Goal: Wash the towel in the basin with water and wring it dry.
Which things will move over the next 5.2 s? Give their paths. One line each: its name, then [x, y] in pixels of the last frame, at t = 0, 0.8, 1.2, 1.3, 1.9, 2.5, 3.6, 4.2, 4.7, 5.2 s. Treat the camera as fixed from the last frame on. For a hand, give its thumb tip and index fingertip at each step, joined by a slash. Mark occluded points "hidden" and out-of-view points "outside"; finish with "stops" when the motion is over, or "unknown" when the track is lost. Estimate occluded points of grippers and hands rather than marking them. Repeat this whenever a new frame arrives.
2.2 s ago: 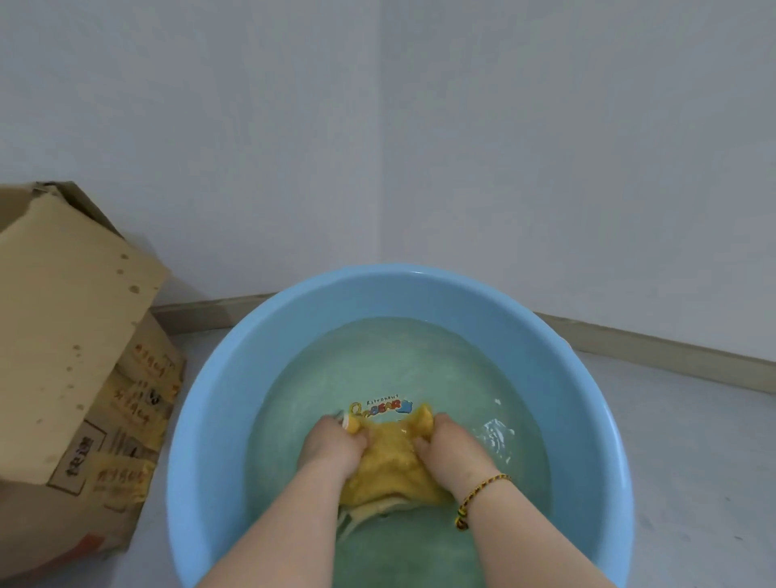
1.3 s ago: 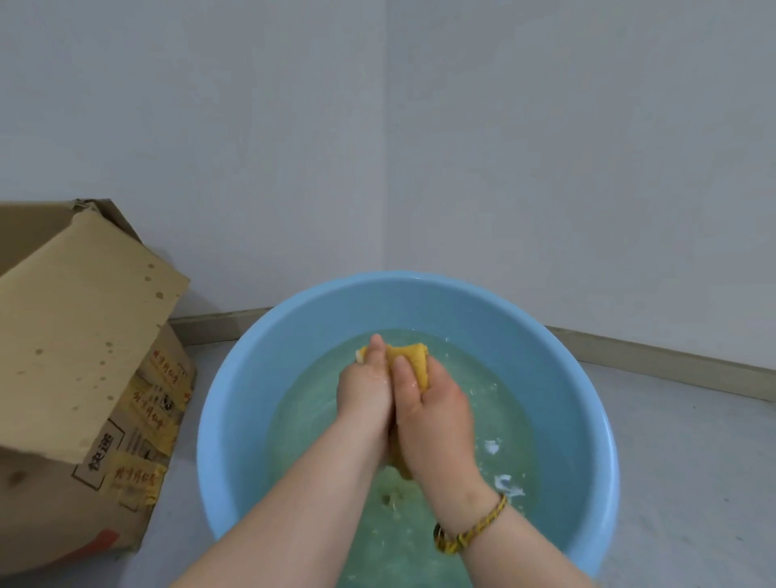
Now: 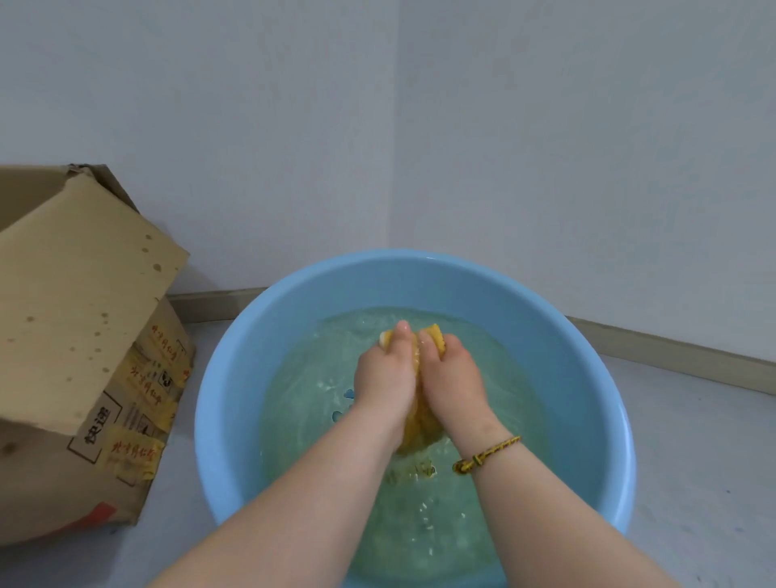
yellow towel: [420, 388] [404, 363] [389, 342] [402, 341] [409, 401] [404, 377] [401, 375] [433, 397] [421, 366] [426, 358]
left hand: [395, 318]/[413, 343] [364, 272]/[370, 310] [377, 244]/[414, 299] [340, 242]/[401, 307] [405, 410]/[398, 383] [393, 296]/[418, 345] [402, 287]/[418, 258] [446, 446]/[416, 421] [402, 349]/[404, 351] [422, 348]/[424, 333]
right hand: [416, 327]/[412, 345] [446, 346]/[453, 330] [370, 377]/[375, 320] [421, 350]/[422, 344] [424, 389]/[413, 371] [446, 369]/[428, 356] [410, 367]/[413, 350] [442, 353]/[425, 362] [437, 373]/[431, 363] [427, 361]/[438, 366]

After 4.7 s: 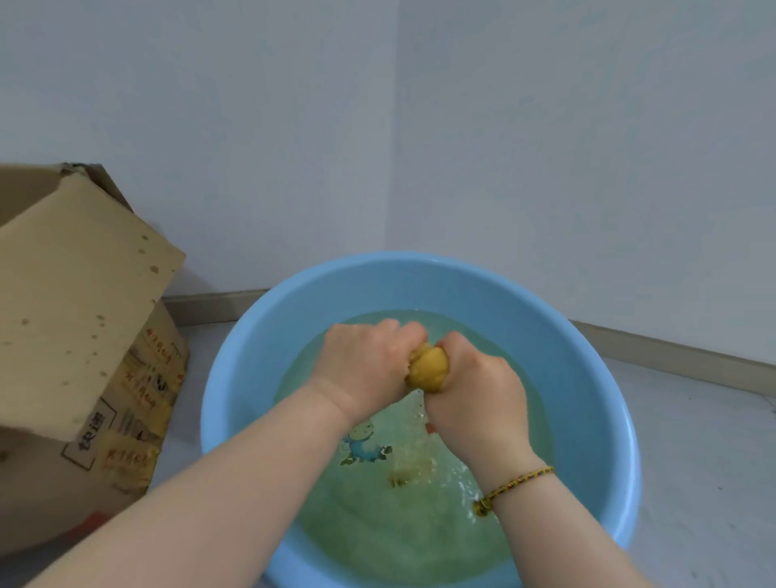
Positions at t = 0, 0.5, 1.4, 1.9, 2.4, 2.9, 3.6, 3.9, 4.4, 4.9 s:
yellow towel: [427, 367] [433, 359] [533, 322] [535, 353] [530, 348] [659, 381] [658, 410] [652, 394] [605, 387] [608, 390]
left hand: [408, 350]/[410, 352] [430, 349]/[430, 334] [491, 326]/[547, 340] [523, 333]/[550, 346] [522, 301]/[518, 285] [605, 326]/[546, 318] [609, 380]/[572, 328] [610, 367]/[585, 332] [604, 365]/[609, 317] [597, 346]/[585, 317]
right hand: [442, 374]/[437, 363] [433, 362]/[446, 366] [589, 288]/[540, 284] [574, 316]/[529, 320] [567, 316]/[565, 309] [753, 335]/[712, 327] [721, 402]/[721, 395] [698, 323]/[695, 297] [644, 346]/[621, 340] [636, 374]/[630, 370]

